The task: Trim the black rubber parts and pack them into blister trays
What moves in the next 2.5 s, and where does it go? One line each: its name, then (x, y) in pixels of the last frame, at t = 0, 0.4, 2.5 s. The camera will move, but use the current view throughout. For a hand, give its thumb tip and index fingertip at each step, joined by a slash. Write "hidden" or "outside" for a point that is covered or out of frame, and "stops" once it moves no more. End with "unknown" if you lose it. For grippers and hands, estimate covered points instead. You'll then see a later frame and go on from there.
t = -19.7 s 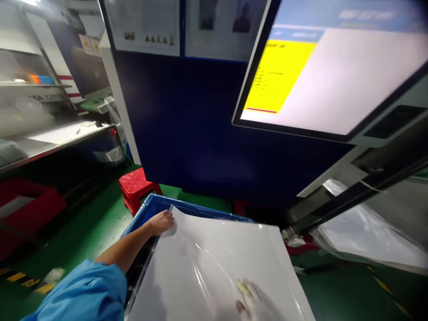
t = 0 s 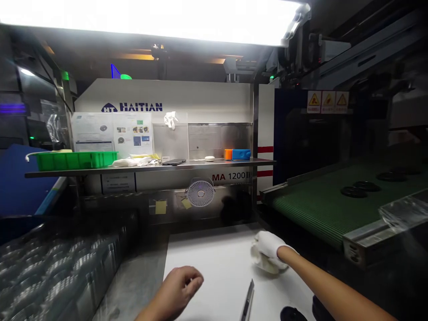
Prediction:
white work glove: hidden (210, 270) (205, 293)
left hand: (201, 279)/(205, 287) (205, 283)/(212, 283) (215, 295)/(219, 293)

